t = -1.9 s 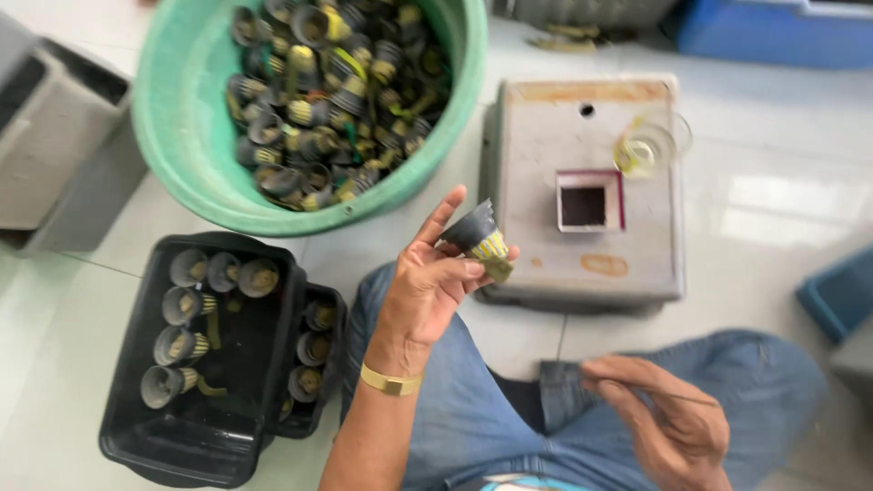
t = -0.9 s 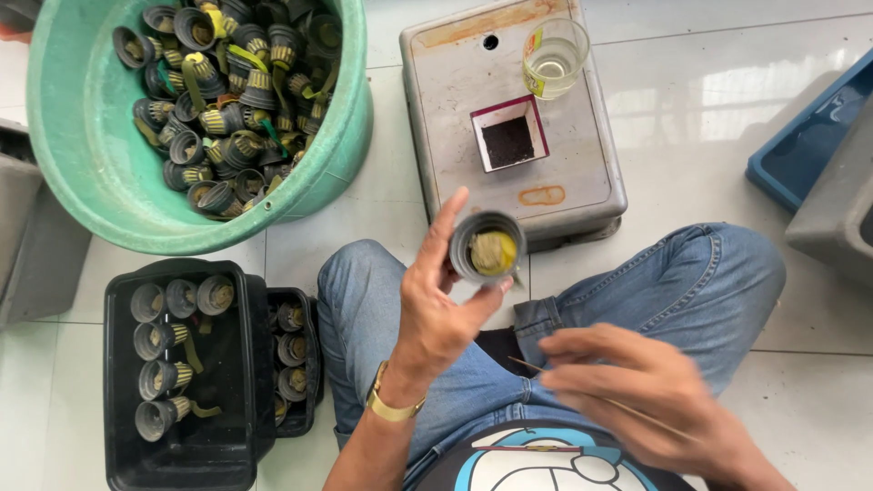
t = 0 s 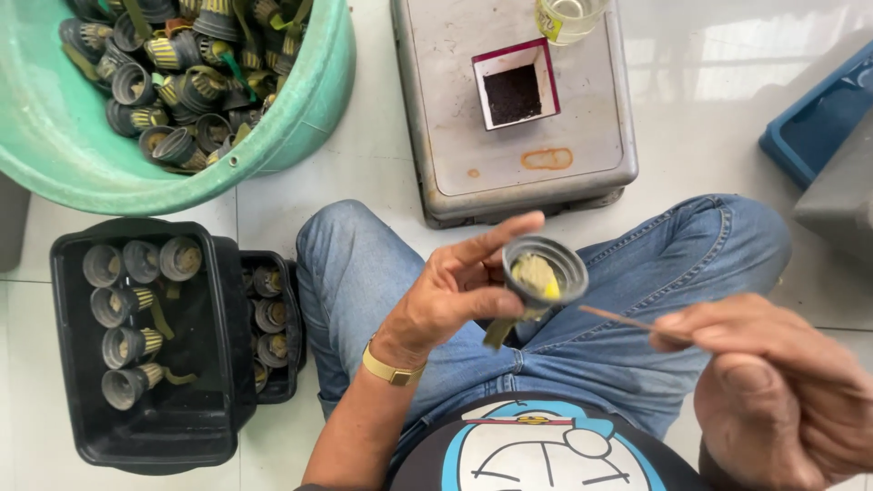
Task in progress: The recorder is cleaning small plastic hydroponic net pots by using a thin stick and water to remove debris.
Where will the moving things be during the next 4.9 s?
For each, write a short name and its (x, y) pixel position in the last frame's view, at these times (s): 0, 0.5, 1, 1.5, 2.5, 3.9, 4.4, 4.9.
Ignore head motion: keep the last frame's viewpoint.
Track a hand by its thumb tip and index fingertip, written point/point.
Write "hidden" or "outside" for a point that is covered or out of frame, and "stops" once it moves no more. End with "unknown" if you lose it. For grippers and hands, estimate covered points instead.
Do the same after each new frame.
gray net pot with yellow wick: (543, 274) (549, 315) (564, 310) (553, 278) (554, 287) (563, 291) (562, 281) (565, 281)
thin wooden stick: (723, 346) (717, 408) (725, 397) (655, 243) (626, 269) (737, 313) (738, 316) (727, 303)
left hand: (512, 306)/(534, 221) (511, 347)/(534, 293) (528, 347)/(557, 284) (535, 271)/(558, 258) (539, 281)/(566, 265) (552, 319)/(560, 239) (557, 319)/(540, 251) (558, 316)/(547, 248)
right hand: (764, 363)/(732, 345) (671, 384)/(668, 361) (652, 351)/(657, 336) (644, 247)/(621, 261) (622, 274)/(603, 282) (714, 308)/(689, 303) (693, 303)/(672, 296) (666, 285)/(646, 290)

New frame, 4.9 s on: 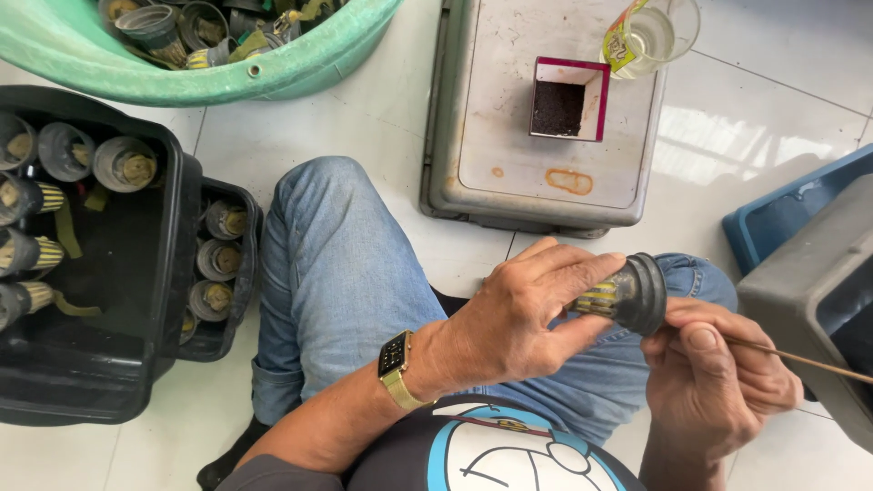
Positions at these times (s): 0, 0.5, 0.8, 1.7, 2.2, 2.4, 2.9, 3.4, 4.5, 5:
gray net pot with yellow wick: (625, 295) (601, 302) (605, 324) (620, 323) (617, 323) (620, 326) (617, 329) (601, 356) (474, 173) (473, 188)
thin wooden stick: (767, 351) (790, 411) (790, 447) (728, 433) (716, 427) (716, 429) (753, 404) (733, 335) (733, 66) (736, 72)
left hand: (604, 327)/(617, 259) (585, 338)/(606, 252) (583, 342)/(619, 286) (587, 335)/(645, 279) (585, 338)/(640, 284) (585, 338)/(641, 285) (585, 340)/(639, 289) (568, 356)/(617, 315) (446, 192)/(480, 160) (445, 185)/(474, 168)
right hand: (709, 321)/(684, 321) (761, 364)/(745, 348) (721, 383)/(724, 362) (643, 351)/(661, 339) (637, 350)/(658, 340) (637, 350)/(659, 339) (658, 344)/(678, 334) (680, 306)/(667, 293) (719, 55)/(716, 56) (727, 65)/(719, 66)

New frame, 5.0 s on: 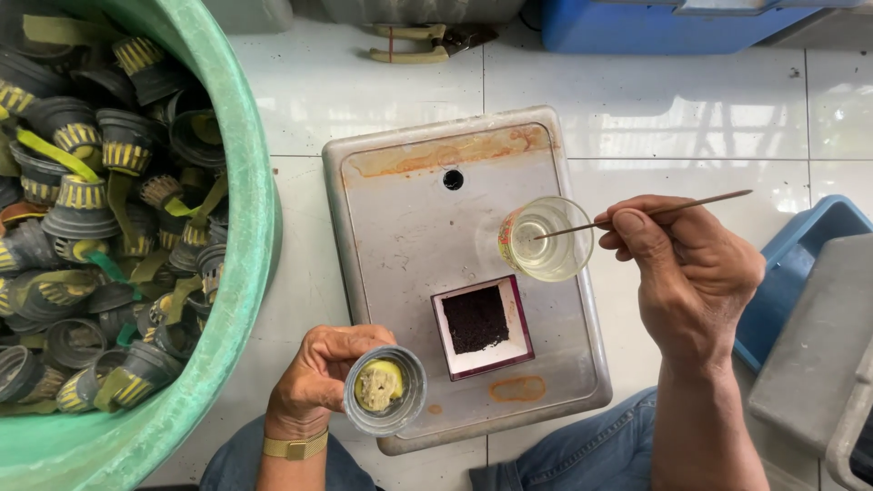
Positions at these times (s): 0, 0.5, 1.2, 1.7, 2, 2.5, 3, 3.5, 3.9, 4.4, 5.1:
gray net pot with yellow wick: (383, 389) (391, 394) (395, 396) (379, 413) (357, 417) stops
thin wooden stick: (642, 214) (639, 218) (627, 222) (624, 224) (624, 219) (624, 213) (619, 214) (609, 222) (610, 223) (627, 216) (631, 215)
left hand: (347, 404)/(383, 356) (352, 407)/(389, 359) (360, 408)/(394, 360) (362, 415)/(393, 371) (349, 416)/(373, 381) (347, 420)/(377, 381) stops
right hand: (630, 208)/(621, 206) (626, 209)/(619, 209) (620, 216)/(611, 217) (615, 220)/(607, 218) (611, 215)/(602, 215) (609, 210)/(603, 211) (602, 212)/(597, 211) (591, 222)/(588, 221) (592, 226)/(588, 224) (603, 217)/(603, 218) (609, 213)/(607, 211)

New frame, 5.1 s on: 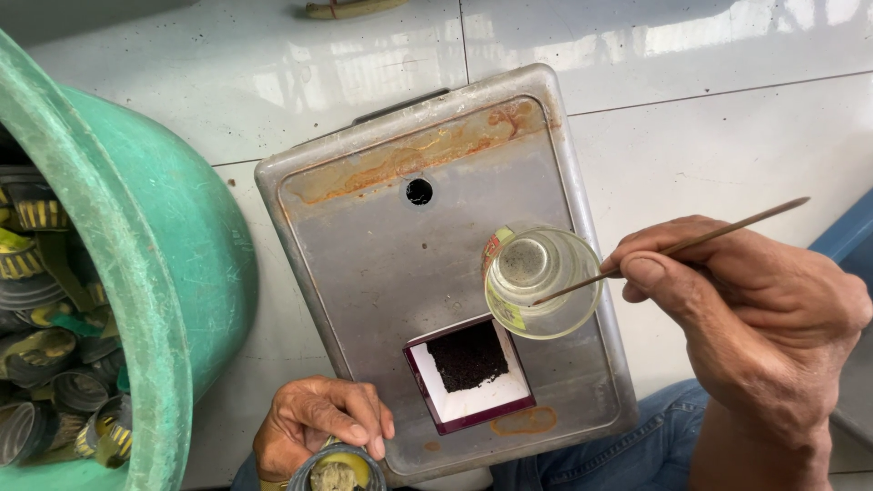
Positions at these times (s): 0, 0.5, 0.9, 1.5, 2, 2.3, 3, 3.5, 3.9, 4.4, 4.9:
thin wooden stick: (671, 251) (661, 255) (659, 257) (647, 262) (665, 257) (666, 257) (651, 262) (646, 264) stops
right hand: (639, 248)/(637, 240) (632, 252)/(631, 240) (629, 256)/(628, 248) (620, 269)/(616, 263) (632, 257)/(634, 242) (634, 256)/(634, 244) (623, 267)/(620, 256) (618, 270)/(612, 258) stops

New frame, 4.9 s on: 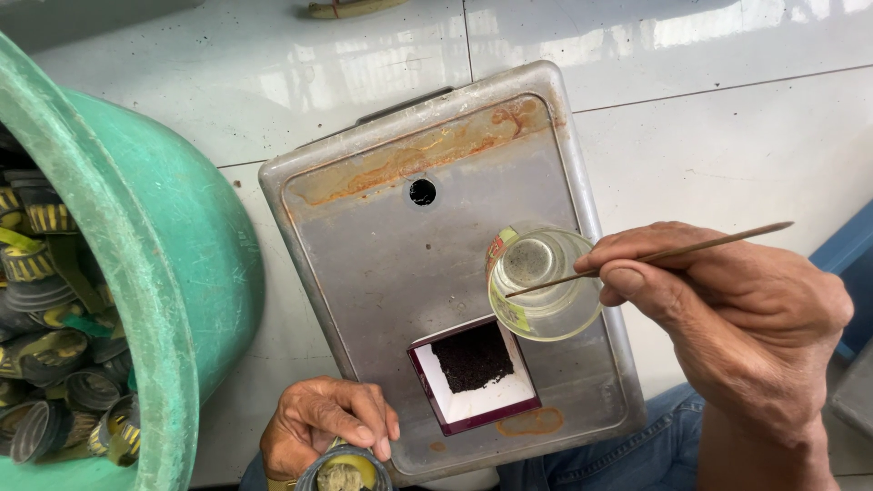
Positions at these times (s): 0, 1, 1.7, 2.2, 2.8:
gray net pot with yellow wick: (345, 473) (347, 458) (368, 421) stops
thin wooden stick: (649, 259) (681, 266) (689, 262) (684, 252) (676, 240)
left hand: (341, 479)/(361, 435) (341, 453)/(366, 411) (339, 432)/(372, 378) stops
right hand: (623, 264)/(616, 256) (661, 267)/(652, 260) (688, 260)/(674, 253) (681, 249)/(668, 247) (683, 234)/(664, 234)

